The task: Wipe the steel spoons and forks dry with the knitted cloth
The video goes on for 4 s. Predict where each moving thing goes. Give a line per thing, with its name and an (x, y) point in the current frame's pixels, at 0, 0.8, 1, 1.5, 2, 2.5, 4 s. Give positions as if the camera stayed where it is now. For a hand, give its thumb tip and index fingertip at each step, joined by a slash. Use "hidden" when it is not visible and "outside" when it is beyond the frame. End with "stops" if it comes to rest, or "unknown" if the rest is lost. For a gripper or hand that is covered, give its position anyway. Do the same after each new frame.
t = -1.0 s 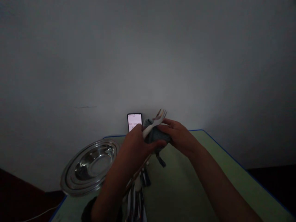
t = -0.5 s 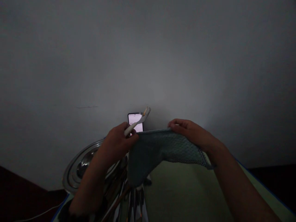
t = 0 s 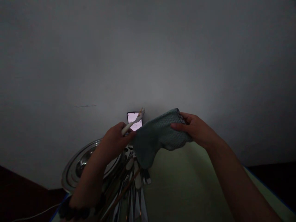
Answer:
green knitted cloth: (160, 134) (152, 139) (169, 141) (166, 150) (169, 142) (163, 138) (164, 155)
white-handled steel fork: (129, 126) (118, 118) (127, 120) (142, 126) (123, 121) (120, 122) (141, 125)
left hand: (136, 132)/(131, 136) (140, 123)/(126, 131) (146, 125)/(137, 132) (161, 133)/(152, 140) (138, 128)/(134, 133) (137, 126)/(130, 133) (162, 135)/(154, 136)
right hand: (171, 125)/(169, 119) (170, 137)/(170, 132) (169, 122)/(170, 119) (159, 136)/(156, 134) (182, 115)/(181, 114) (179, 116)/(180, 117) (174, 143)/(169, 120)

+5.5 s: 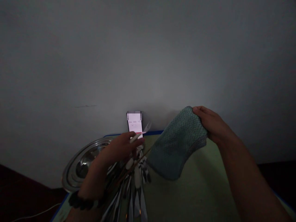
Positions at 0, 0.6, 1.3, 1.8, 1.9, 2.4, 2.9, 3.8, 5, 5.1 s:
green knitted cloth: (178, 142) (171, 151) (165, 143) (176, 131) (173, 139) (168, 136) (161, 136) (178, 156) (161, 140) (162, 138)
white-handled steel fork: (136, 137) (145, 141) (150, 135) (149, 143) (149, 139) (149, 147) (145, 137) (152, 141) hidden hidden
left hand: (145, 139)/(141, 144) (156, 140)/(157, 144) (154, 134)/(151, 142) (153, 142)/(149, 151) (152, 139)/(150, 146) (152, 144)/(147, 153) (149, 133)/(145, 143) (161, 143)/(158, 141) (152, 138)/(151, 146) (153, 138)/(151, 145)
right hand: (191, 109)/(191, 113) (157, 135)/(156, 142) (163, 132)/(162, 128) (172, 122)/(175, 119) (163, 141)/(163, 135) (173, 128)/(174, 123) (175, 146)/(166, 141) (169, 142)/(163, 135) (168, 136)/(157, 127) (168, 137)/(157, 124)

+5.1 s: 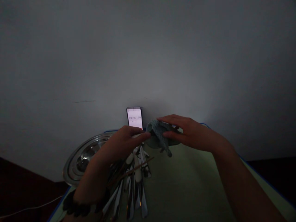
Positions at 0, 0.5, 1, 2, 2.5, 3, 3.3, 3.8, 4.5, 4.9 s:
green knitted cloth: (160, 134) (161, 136) (160, 137) (171, 126) (165, 137) (167, 141) (167, 142) (172, 126) (169, 142) (176, 144)
white-handled steel fork: hidden hidden hidden (139, 135) (136, 137) (149, 141) (148, 142) (149, 144) (148, 139) (149, 140)
left hand: (150, 135)/(149, 141) (152, 129)/(148, 141) (151, 131)/(146, 143) (143, 136)/(142, 141) (148, 139)/(150, 140) (153, 142)/(148, 135) (152, 143)/(149, 138) (151, 146)/(148, 136) (152, 140)/(145, 132) (153, 141)/(146, 135)
right hand: (165, 134)/(155, 121) (165, 136)/(164, 133) (164, 136)/(163, 136) (175, 118)/(177, 117) (163, 127)/(157, 138) (159, 143)/(158, 140) (164, 151)/(155, 130) (169, 122)/(166, 117) (158, 145)/(157, 138) (166, 136)/(163, 137)

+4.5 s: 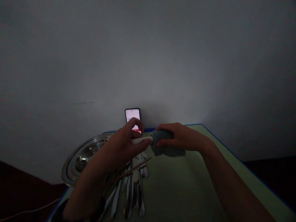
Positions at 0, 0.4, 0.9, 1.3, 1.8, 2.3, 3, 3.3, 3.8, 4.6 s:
green knitted cloth: (166, 143) (173, 145) (172, 145) (162, 136) (172, 153) (177, 142) (164, 143) (169, 130) (161, 126) (157, 135)
white-handled steel fork: (146, 140) (147, 141) (147, 143) (141, 133) (141, 144) (140, 138) (142, 141) (130, 154) (140, 151) (145, 155)
left hand: (150, 141)/(143, 133) (151, 143)/(144, 136) (152, 144)/(150, 153) (146, 133)/(140, 147) (150, 143)/(140, 159) (142, 140)/(140, 148) (148, 144)/(146, 149) (144, 139)/(143, 144) (138, 132)/(140, 132) (144, 134)/(144, 139)
right hand: (156, 146)/(155, 139) (164, 137)/(161, 139) (162, 139)/(159, 139) (154, 123)/(153, 125) (160, 143)/(154, 145) (166, 133)/(162, 132) (154, 135)/(151, 135) (163, 120)/(161, 120) (165, 112)/(159, 114) (156, 127)/(150, 122)

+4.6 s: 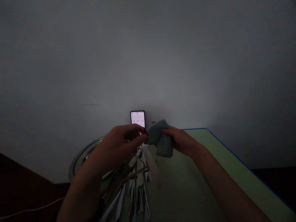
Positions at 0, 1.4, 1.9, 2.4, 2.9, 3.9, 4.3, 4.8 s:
green knitted cloth: (161, 138) (156, 150) (163, 149) (173, 169) (177, 165) (180, 165) (184, 158) (185, 159)
white-handled steel fork: (149, 157) (142, 128) (148, 136) (153, 144) (159, 152) (161, 152) (166, 143) (167, 142)
left hand: (148, 136)/(149, 141) (148, 125)/(145, 123) (149, 132)/(144, 133) (154, 149)/(146, 165) (150, 149)/(145, 163) (148, 149)/(146, 163) (146, 153)/(150, 138) (151, 155)/(154, 132)
right hand: (161, 129)/(155, 125) (155, 137)/(157, 135) (161, 131)/(163, 140) (156, 159)/(165, 162) (169, 157)/(173, 160) (170, 160)/(172, 160) (176, 150)/(175, 153) (175, 145)/(173, 152)

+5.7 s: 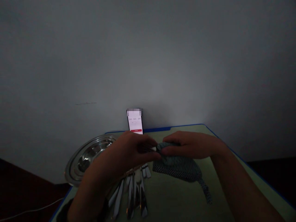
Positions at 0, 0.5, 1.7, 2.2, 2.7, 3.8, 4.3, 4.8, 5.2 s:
green knitted cloth: (176, 164) (182, 160) (170, 152) (173, 154) (169, 121) (159, 138) (165, 139) (157, 142) (166, 153)
white-handled steel fork: (155, 149) (162, 146) (152, 135) (147, 135) (141, 131) (138, 139) (145, 143) (136, 140) (143, 143)
left hand: (160, 158)/(158, 149) (148, 152)/(148, 149) (154, 143)/(154, 126) (144, 134)/(143, 131) (145, 133)/(143, 144) (150, 140)/(148, 146) (147, 142)/(146, 149) (146, 141)/(146, 147) (154, 145)/(155, 146)
right hand: (163, 153)/(169, 157) (174, 150)/(175, 152) (167, 144)/(162, 144) (169, 146)/(162, 144) (177, 108)/(171, 112) (157, 131)/(158, 126) (166, 128)/(163, 133) (163, 144)/(152, 138) (159, 148)/(154, 143)

